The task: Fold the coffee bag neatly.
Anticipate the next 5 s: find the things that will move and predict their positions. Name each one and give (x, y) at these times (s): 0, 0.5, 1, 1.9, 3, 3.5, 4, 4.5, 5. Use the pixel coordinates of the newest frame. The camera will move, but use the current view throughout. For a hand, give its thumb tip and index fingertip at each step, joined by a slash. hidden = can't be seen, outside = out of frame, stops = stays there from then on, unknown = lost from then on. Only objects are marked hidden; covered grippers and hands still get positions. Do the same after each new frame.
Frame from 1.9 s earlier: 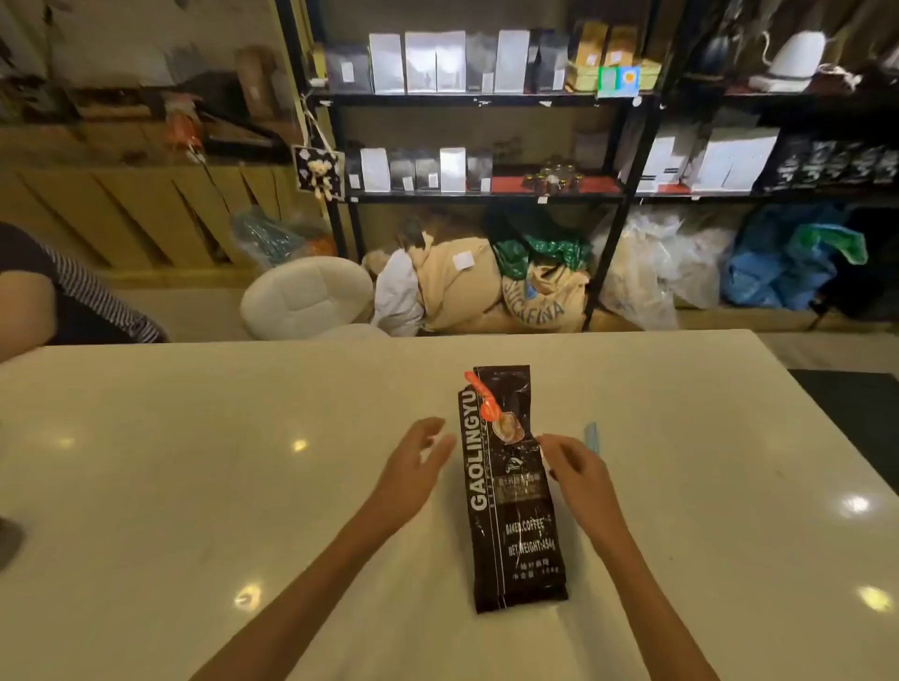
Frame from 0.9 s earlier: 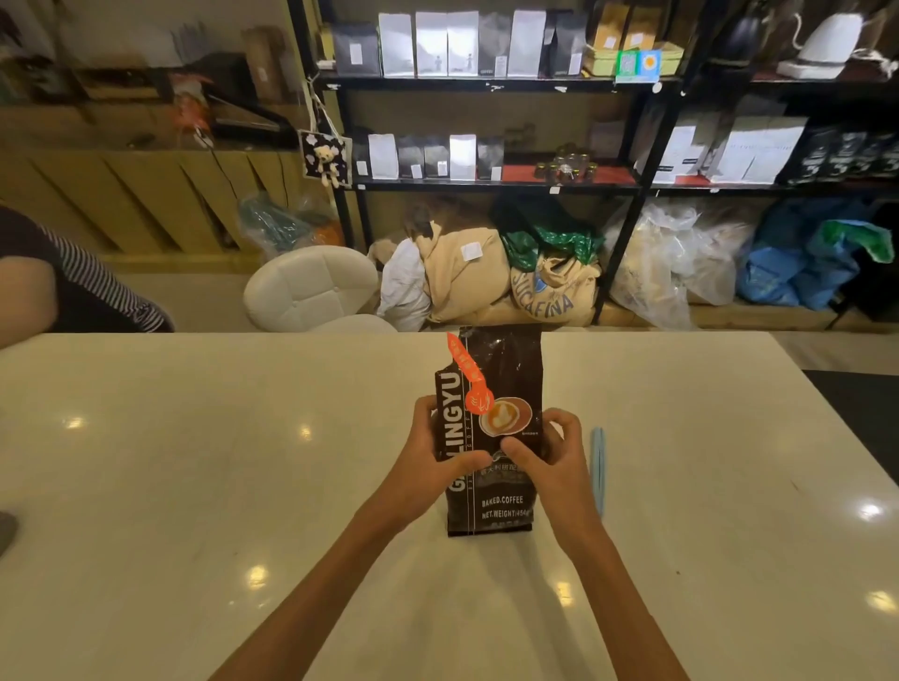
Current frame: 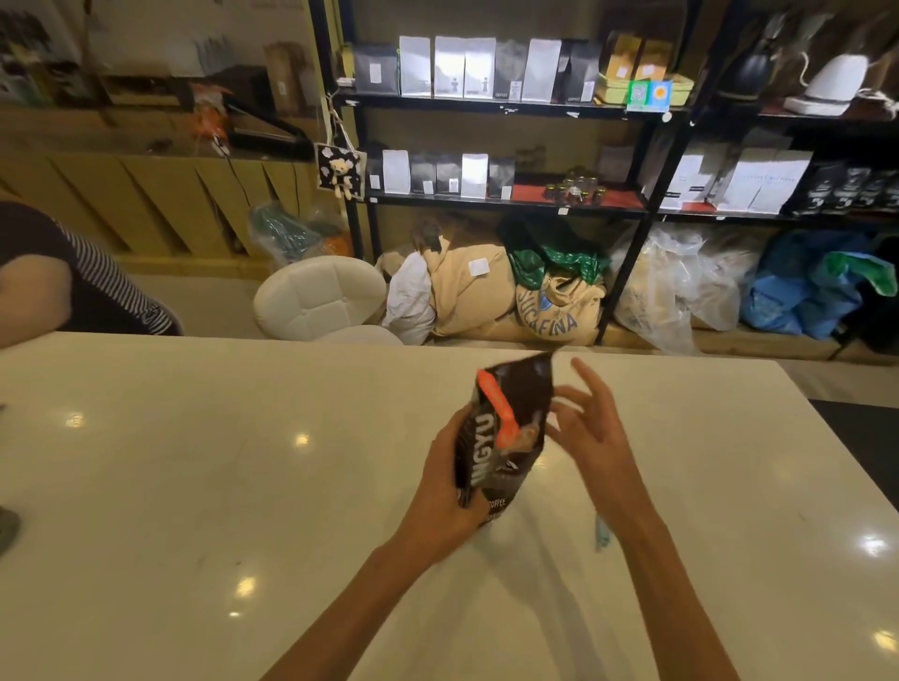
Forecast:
dark brown Gaolingyu coffee bag: (503, 442) (525, 478) (502, 441) (481, 455) (484, 427) (480, 446) (469, 470) (462, 495) (471, 519)
light blue sealing clip: (601, 531) (601, 531) (601, 531) (601, 531) (601, 531) (601, 531) (601, 531) (601, 531) (597, 469)
left hand: (489, 479)/(479, 400) (505, 501)/(504, 456) (475, 425)/(490, 422) (459, 434)/(475, 401) (457, 357)/(456, 362) (445, 396)/(447, 402) (421, 426)/(438, 435) (426, 487)/(435, 480) (438, 486)/(438, 497)
right hand: (548, 409)/(565, 365) (555, 329)/(576, 333) (521, 367)/(515, 380) (502, 429)/(503, 407) (510, 355)/(519, 371) (497, 409)/(501, 416) (510, 444)/(490, 447) (487, 493)/(488, 475) (587, 492)/(594, 481)

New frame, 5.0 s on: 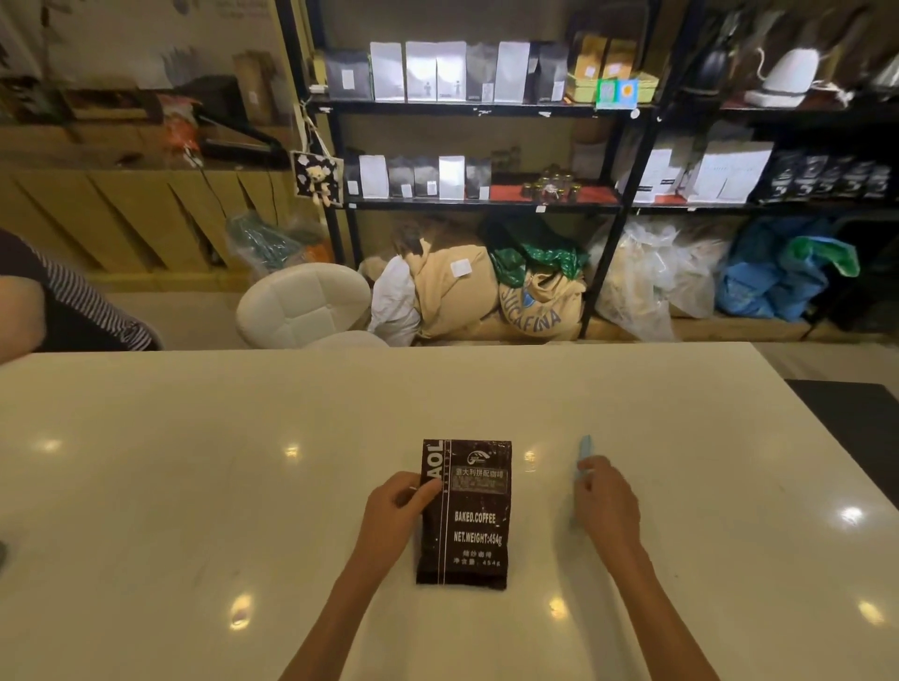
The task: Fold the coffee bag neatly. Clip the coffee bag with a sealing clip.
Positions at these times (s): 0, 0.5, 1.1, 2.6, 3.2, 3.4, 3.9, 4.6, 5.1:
dark brown Gaolingyu coffee bag: (466, 513) (459, 514) (467, 506) (467, 503) (465, 509) (453, 507) (455, 492) (465, 499) (464, 496)
light blue sealing clip: (584, 452) (564, 441) (476, 467) (478, 472) (482, 483) (470, 488) (554, 454) (467, 442) (460, 439)
left hand: (432, 483)/(433, 494) (428, 479)/(427, 465) (439, 466)/(452, 466) (451, 453)/(463, 467) (437, 453)/(451, 472) (423, 448)/(438, 466) (430, 468)/(438, 460) (446, 466)/(400, 418) (447, 463)/(401, 417)
right hand: (578, 478)/(583, 468) (559, 475)/(562, 448) (509, 470)/(492, 469) (485, 453)/(475, 454) (485, 492)/(475, 470) (519, 515)/(514, 509) (595, 482)/(596, 478) (511, 447)/(515, 438) (497, 441)/(509, 425)

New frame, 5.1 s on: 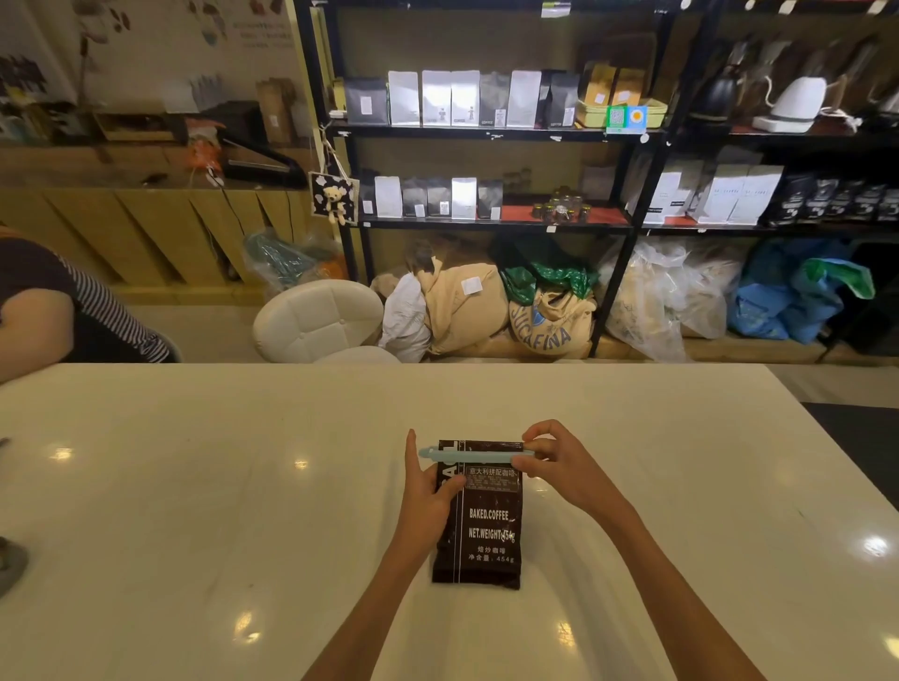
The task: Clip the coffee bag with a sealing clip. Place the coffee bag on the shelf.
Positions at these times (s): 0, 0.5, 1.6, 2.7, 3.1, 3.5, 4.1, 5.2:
dark brown Gaolingyu coffee bag: (479, 513) (478, 514) (474, 514) (468, 506) (477, 464) (555, 512) outside outside
light blue sealing clip: (476, 455) (471, 455) (463, 454) (458, 449) (468, 405) (557, 442) outside outside
left hand: (463, 479)/(417, 432) (459, 474)/(411, 433) (442, 454)/(439, 459) (453, 463)/(446, 457) (462, 450)/(450, 439) (519, 476)/(532, 487) outside outside
right hand: (512, 458)/(524, 442) (507, 455)/(514, 439) (473, 455)/(484, 453) (481, 450)/(484, 441) (511, 440)/(490, 452) (583, 506)/(570, 499) outside outside

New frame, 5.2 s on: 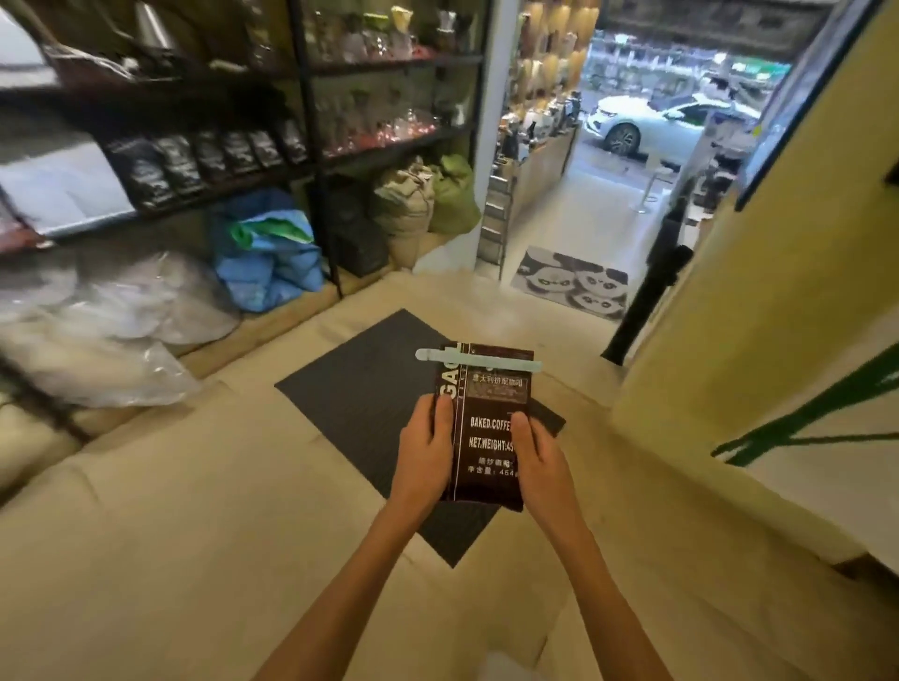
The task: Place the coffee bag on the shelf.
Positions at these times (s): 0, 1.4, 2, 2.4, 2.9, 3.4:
dark brown Gaolingyu coffee bag: (483, 425) outside outside outside outside outside
light blue sealing clip: (479, 361) outside outside outside outside outside
left hand: (447, 399)/(458, 404) outside outside outside outside outside
right hand: (513, 416)/(498, 417) outside outside outside outside outside

